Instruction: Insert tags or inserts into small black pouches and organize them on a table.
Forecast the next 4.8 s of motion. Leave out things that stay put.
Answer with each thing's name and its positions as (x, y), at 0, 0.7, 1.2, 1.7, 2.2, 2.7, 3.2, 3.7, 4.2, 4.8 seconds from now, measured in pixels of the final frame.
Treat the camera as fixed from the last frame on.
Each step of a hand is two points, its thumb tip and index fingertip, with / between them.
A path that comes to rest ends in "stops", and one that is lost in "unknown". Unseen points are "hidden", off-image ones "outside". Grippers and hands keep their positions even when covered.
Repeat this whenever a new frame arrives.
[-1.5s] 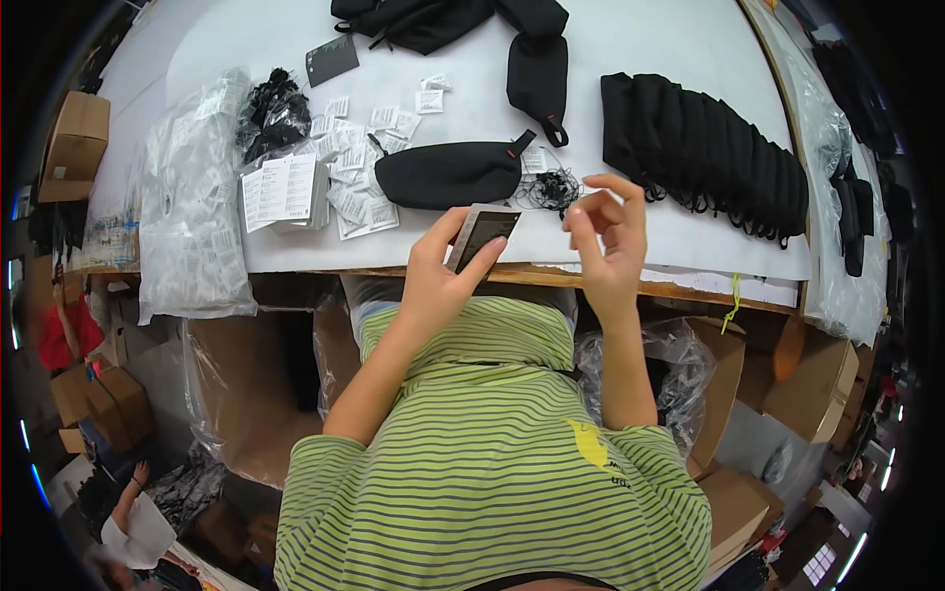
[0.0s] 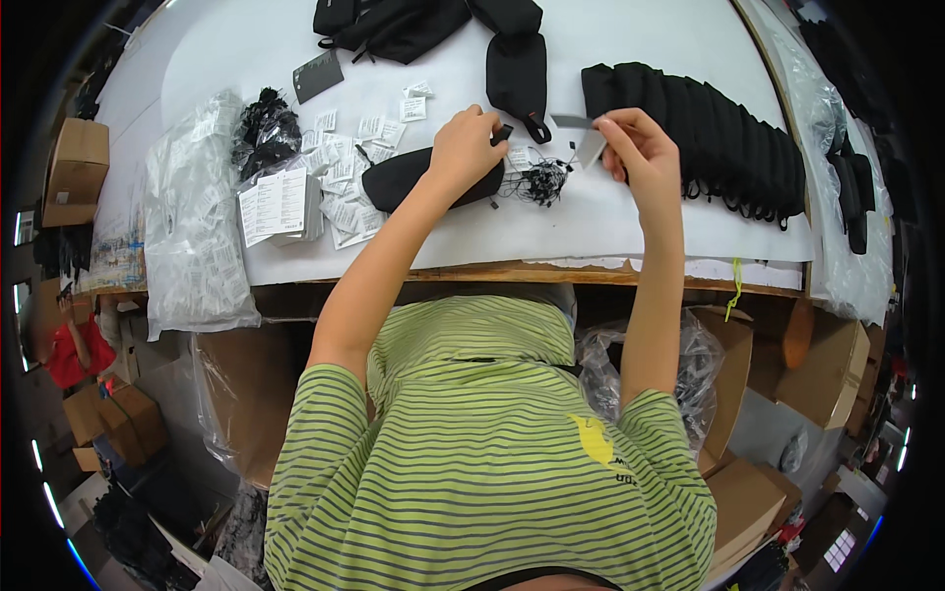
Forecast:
black zip pouch: (421, 179) (435, 211) (408, 206) (420, 236) (424, 207) (421, 212) (422, 213) (438, 212) (440, 274) (453, 347)
black card hang tag: (580, 136) (490, 236) (478, 245) (462, 249) (460, 265) (473, 275) (472, 282) (495, 282) (539, 293) (552, 333)
black tag string: (588, 130) hidden hidden (445, 196) (465, 233) (467, 240) (467, 242) (509, 251) hidden hidden
left hand: (509, 144)/(492, 131) (431, 230)/(408, 216) (415, 236)/(415, 224) (391, 210)/(398, 206) (446, 246)/(441, 237) (452, 253)/(448, 244) (454, 254)/(449, 245) (484, 263)/(479, 254) (564, 374)/(569, 362) (424, 318)/(440, 283)
right hand: (600, 120)/(595, 124) (467, 203)/(467, 200) (451, 217)/(452, 211) (516, 217)/(533, 203) (497, 217)/(504, 223) (477, 229)/(482, 234) (475, 232)/(483, 234) (533, 217)/(531, 234) (465, 249)/(451, 246) (458, 300)/(430, 303)

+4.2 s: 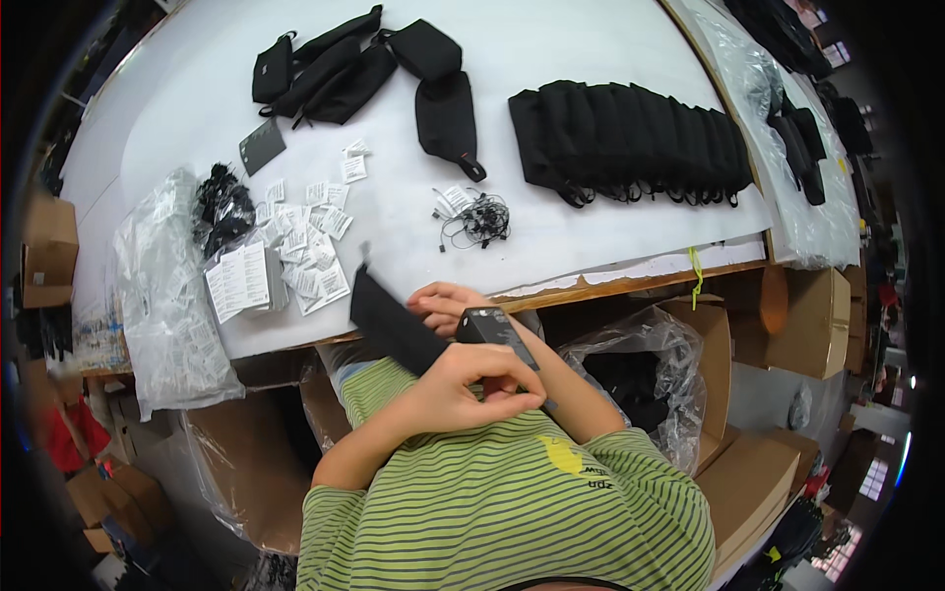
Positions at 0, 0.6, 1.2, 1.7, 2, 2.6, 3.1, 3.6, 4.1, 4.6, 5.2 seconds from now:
black zip pouch: (402, 331) (428, 397) (408, 336) (412, 353) (389, 342) (381, 370) (394, 364) (423, 380) (425, 364) (430, 332) (460, 348)
black card hang tag: (495, 334) (518, 366) (547, 360) (549, 374) (554, 367) (506, 398) (557, 302) (552, 274) (545, 225) (430, 313) hidden
black tag string: hidden hidden (514, 395) (516, 409) (486, 400) (440, 385) (478, 360) (520, 331) (525, 288) hidden hidden
left hand: (533, 405)/(536, 393) (393, 376)/(401, 342) (384, 364)/(387, 347) (389, 365)/(400, 347) (365, 358)/(373, 338) (380, 386)/(371, 374) (388, 379)/(382, 376) (426, 396)/(413, 393) (411, 387)/(401, 365) (420, 349)/(417, 333) (432, 358)/(443, 349)
right hand: (423, 300)/(410, 299) (422, 353)/(398, 359) (442, 348)/(410, 279) (443, 368)/(408, 301) (513, 287)/(452, 285) (516, 413)/(510, 386) (599, 282)/(571, 284) (560, 254)/(543, 249) (563, 216)/(551, 232) (453, 322)/(472, 319) (458, 339)/(474, 334)

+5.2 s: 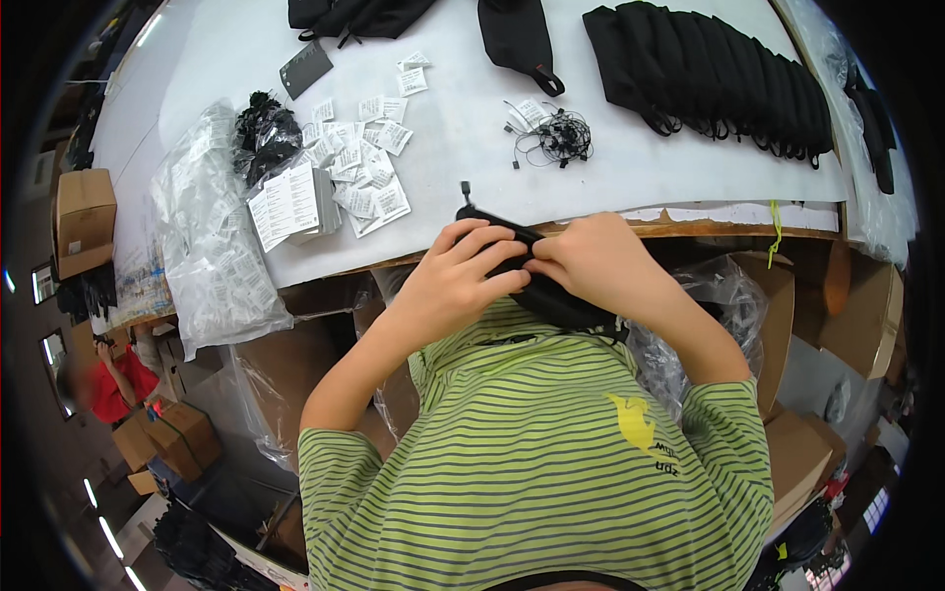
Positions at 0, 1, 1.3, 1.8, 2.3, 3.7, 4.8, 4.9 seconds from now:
black zip pouch: (534, 275) (514, 218) (517, 190) (517, 191) (473, 154) (515, 214) (462, 187) (489, 197)
small white sachet: hidden (368, 134) (492, 163) hidden hidden hidden hidden hidden
left hand: (502, 283)/(516, 274) (391, 128)/(380, 125) (475, 171)/(472, 163) (498, 222)/(495, 204) (461, 193)/(365, 168) (522, 227)/(521, 203) (428, 186)/(457, 170) (446, 198)/(467, 173)
right hand: (533, 265)/(550, 261) (571, 257)/(579, 239) (558, 223)/(563, 207) (566, 212)/(583, 206) (543, 214)/(556, 206) (557, 128)/(562, 115) (520, 261)/(480, 226) (541, 241)/(501, 203)

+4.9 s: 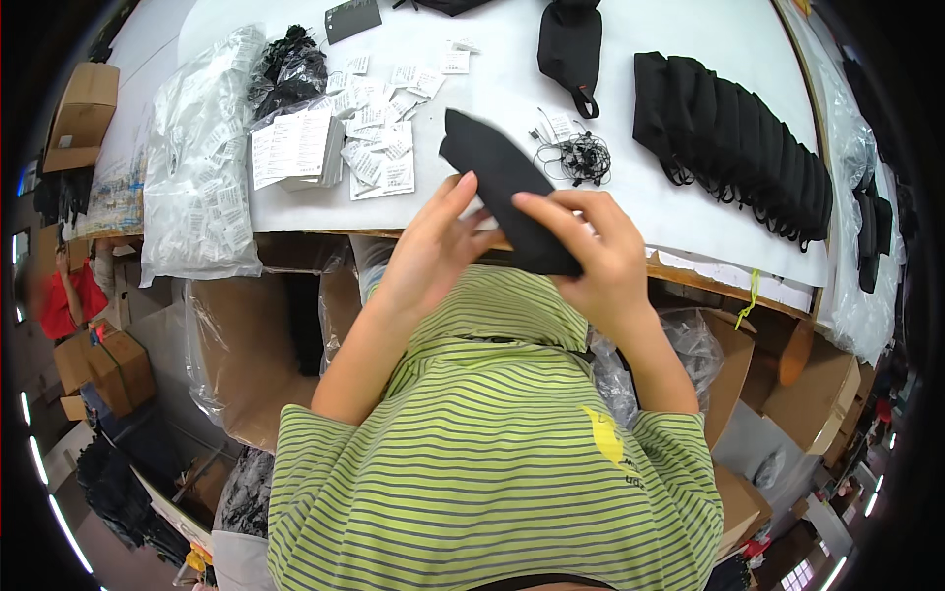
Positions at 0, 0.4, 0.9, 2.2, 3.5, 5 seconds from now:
black zip pouch: (509, 192) (525, 238) (491, 240) (492, 213) (858, 226) (874, 218)
row of stacked black pouches: (732, 140) (732, 140) (732, 140) (732, 140) (732, 140) (716, 69)
left hand: (467, 181)/(490, 164) (475, 248)/(483, 196) (466, 256)/(472, 215) (446, 226)/(428, 177) (515, 216)/(520, 221) (708, 114)/(744, 105)
right hand: (546, 248)/(526, 200) (584, 254)/(584, 222) (591, 214)/(579, 198) (576, 241)/(574, 211) (841, 234)/(849, 243) (795, 148)/(803, 148)

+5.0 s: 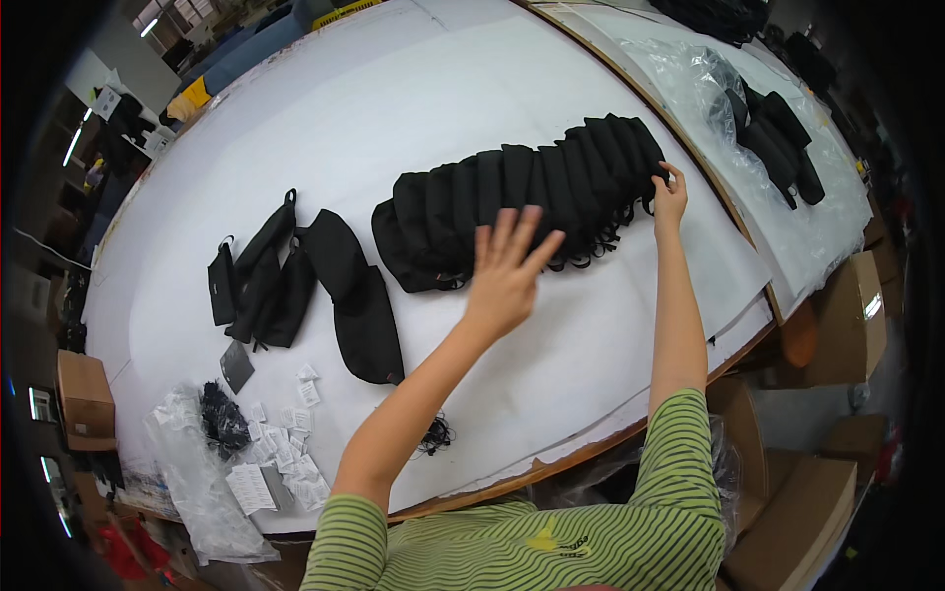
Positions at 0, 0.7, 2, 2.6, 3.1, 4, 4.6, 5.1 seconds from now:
row of stacked black pouches: (517, 201) (510, 187) (486, 221) stops
bunch of black pouches: hidden hidden hidden (650, 493) (650, 493) (623, 483) (615, 494) (667, 505)
left hand: (527, 272)/(551, 231) (542, 262)/(544, 216) (272, 490)/(248, 475) (300, 467)/(291, 446) (365, 492)/(371, 483) (352, 526)/(354, 516) (393, 515)/(400, 509) (439, 498)/(444, 493)
right hand: (653, 176)/(661, 165) (630, 175)/(644, 134) (484, 417)/(481, 403) (612, 499)/(622, 495) (590, 493)/(597, 495) (598, 457)/(593, 464) (629, 499)/(629, 493) (716, 518)/(730, 478)

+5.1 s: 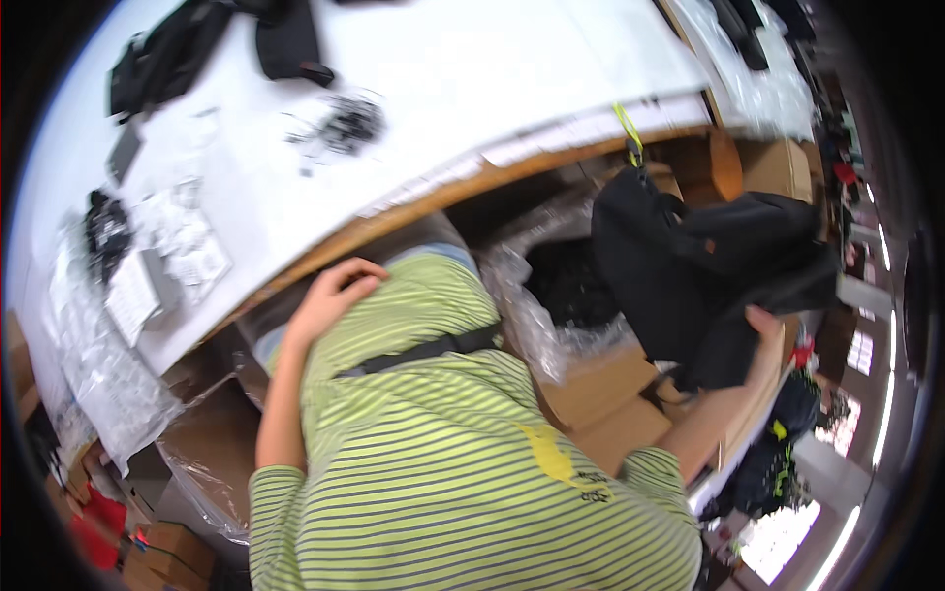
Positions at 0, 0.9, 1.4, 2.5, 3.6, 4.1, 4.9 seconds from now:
bunch of black pouches: (706, 273) (203, 51) stops
black card hang tag: hidden (121, 313) (132, 308) (260, 247) (319, 287) (397, 192) (306, 263)
black tag string: hidden hidden (366, 142) (279, 189) (313, 203) (424, 166) (300, 227)
black zip pouch: (289, 41) (289, 41) (289, 41) (289, 41) (289, 41) (289, 40) (259, 148)
left hand: (375, 286)/(381, 281) (282, 345)/(303, 320) (148, 295)/(134, 288) (276, 252)/(263, 226) (308, 209)/(315, 215) (317, 101)/(316, 87) (294, 242)/(282, 232)
right hand: (751, 312)/(750, 274) outside (326, 123)/(340, 115) (283, 191)/(294, 193) (320, 210)/(330, 221) (420, 167)/(421, 177) (326, 236)/(319, 222)

